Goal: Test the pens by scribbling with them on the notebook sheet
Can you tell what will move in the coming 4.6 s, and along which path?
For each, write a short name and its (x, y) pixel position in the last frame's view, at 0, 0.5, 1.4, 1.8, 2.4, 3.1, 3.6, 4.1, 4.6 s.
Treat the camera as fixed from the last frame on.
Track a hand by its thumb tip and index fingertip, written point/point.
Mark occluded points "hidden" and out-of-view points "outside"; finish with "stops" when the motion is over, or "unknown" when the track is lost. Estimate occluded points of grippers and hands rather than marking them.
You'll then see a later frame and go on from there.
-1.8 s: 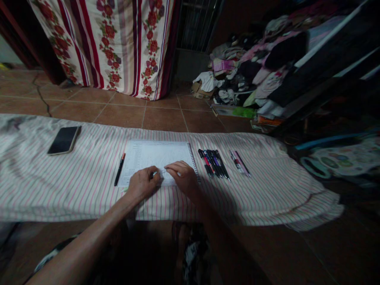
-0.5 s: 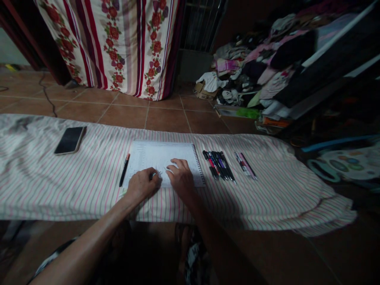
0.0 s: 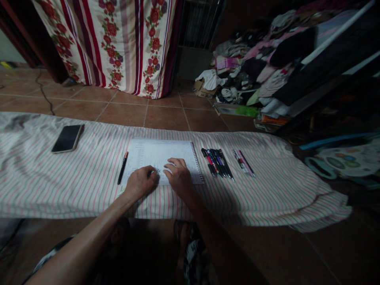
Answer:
light blue pen barrel: (153, 173) hidden hidden hidden (154, 177) (162, 191) (159, 192) (162, 196) (158, 193)
thin white ink refill: hidden hidden hidden hidden hidden (162, 190) (180, 175) (163, 165) (150, 159)
left hand: (154, 173)/(155, 173) (153, 171)/(154, 174) (147, 170)/(148, 174) (145, 170)/(146, 172) (156, 177)/(159, 180) (165, 196)/(166, 202) (164, 194)/(164, 201) (168, 197)/(168, 204) (163, 195)/(165, 201)
right hand: (165, 169)/(163, 168) (164, 170)/(161, 169) (162, 171)/(159, 172) (160, 172)/(156, 169) (159, 172)/(157, 170) (168, 178)/(167, 181) (190, 161)/(191, 163) (176, 161)/(179, 161) (165, 163)/(166, 162)

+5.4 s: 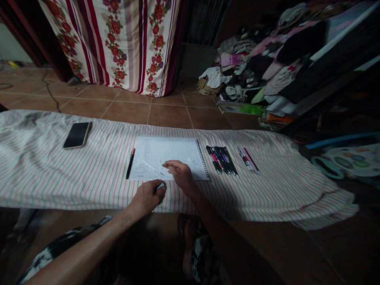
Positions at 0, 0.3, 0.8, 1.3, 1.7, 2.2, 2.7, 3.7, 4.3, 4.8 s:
light blue pen barrel: (161, 186) (150, 185) (147, 181) (145, 179) (146, 179) (149, 179) (149, 179) (143, 169) (140, 169) (140, 169)
left hand: (166, 187)/(166, 194) (155, 185)/(157, 186) (154, 180)/(153, 183) (151, 180)/(152, 178) (151, 180)/(152, 177) (154, 180)/(155, 180) (155, 180)/(155, 179) (147, 170)/(149, 166) (143, 172)/(145, 169) (142, 172)/(144, 169)
right hand: (171, 168)/(162, 166) (166, 175)/(156, 177) (161, 178)/(154, 176) (153, 177)/(152, 177) (153, 174)/(151, 176) (163, 168)/(161, 169) (162, 170)/(160, 171) (164, 170)/(162, 170) (166, 171)/(163, 171) (162, 176)/(163, 176)

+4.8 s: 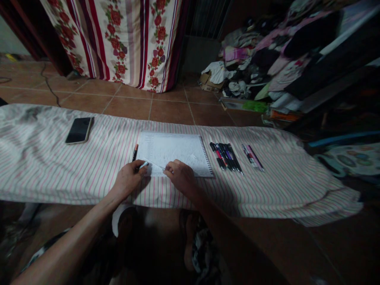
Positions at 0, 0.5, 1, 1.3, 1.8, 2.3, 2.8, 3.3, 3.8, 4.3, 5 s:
light blue pen barrel: (144, 165) (145, 164) (148, 167) (150, 165) (166, 184) (166, 183) (168, 181) (164, 182) (164, 183) (164, 186) (158, 182)
thin white ink refill: (157, 166) (157, 166) (162, 169) (167, 157) (185, 162) (182, 169) (179, 169) (172, 171) hidden hidden hidden
left hand: (147, 168)/(148, 166) (148, 168)/(149, 165) (148, 170)/(151, 168) (157, 166)/(158, 166) (173, 186)/(174, 187) (170, 185)/(172, 183) (172, 186)/(174, 188) (170, 185)/(172, 187) (170, 186)/(172, 186) (169, 191)/(173, 192) (165, 186)/(165, 186)
right hand: (166, 172)/(167, 173) (168, 172)/(167, 173) (173, 169)/(173, 171) (178, 158)/(178, 153) (188, 155)/(188, 159) (185, 161)/(185, 166) (176, 166)/(176, 171) (167, 173)/(166, 175) (173, 166)/(172, 167) (169, 166)/(167, 167) (163, 168)/(163, 169)

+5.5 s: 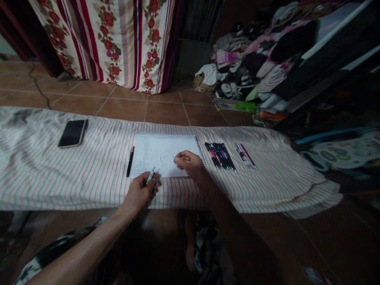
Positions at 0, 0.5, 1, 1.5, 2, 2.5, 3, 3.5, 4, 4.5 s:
light blue pen barrel: (150, 177) (162, 176) (169, 198) hidden hidden hidden hidden hidden hidden hidden
left hand: (160, 179)/(159, 177) (170, 179)/(169, 178) (184, 205)/(181, 198) unknown
right hand: (174, 159)/(177, 159) (192, 158)/(191, 156) (223, 172)/(214, 169) unknown

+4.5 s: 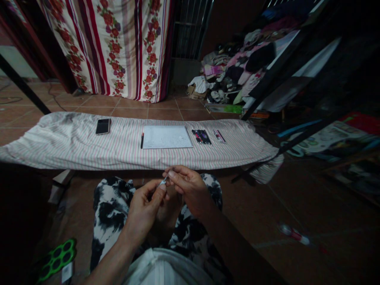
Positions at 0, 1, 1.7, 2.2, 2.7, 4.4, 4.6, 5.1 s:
light blue pen barrel: (162, 183) (160, 185) (160, 184) (161, 184) (162, 176) (163, 172) (165, 172) (166, 180)
small white pen tip cone: hidden hidden hidden hidden hidden (182, 136) (182, 139) (179, 156)
left hand: (169, 184)/(172, 186) (168, 184)/(172, 178) (167, 183)/(169, 177) (168, 183)/(169, 178) (165, 178)/(166, 174) (165, 171)/(167, 174) (168, 171)/(168, 173) (170, 182)/(171, 178)
right hand: (168, 172)/(165, 172) (167, 177)/(164, 175) (168, 177)/(165, 173) (170, 176)/(166, 174) (172, 166)/(169, 163) (182, 137)/(181, 136) (181, 137)/(180, 139) (179, 157)/(176, 156)

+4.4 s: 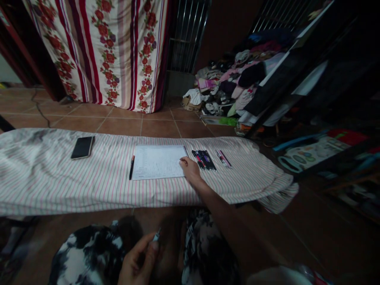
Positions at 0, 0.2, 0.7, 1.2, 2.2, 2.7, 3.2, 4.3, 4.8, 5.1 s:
light blue pen barrel: (156, 237) (159, 245) (160, 284) outside outside outside outside outside outside outside
small white pen tip cone: (180, 162) (181, 170) (184, 235) outside outside outside outside outside outside outside
left hand: (160, 242)/(161, 236) (163, 250)/(164, 239) outside/(169, 270) outside outside outside outside outside outside outside
right hand: (181, 163)/(179, 162) (180, 169)/(178, 169) (185, 241)/(178, 229) outside/(179, 274) outside/(171, 282) outside outside outside outside outside

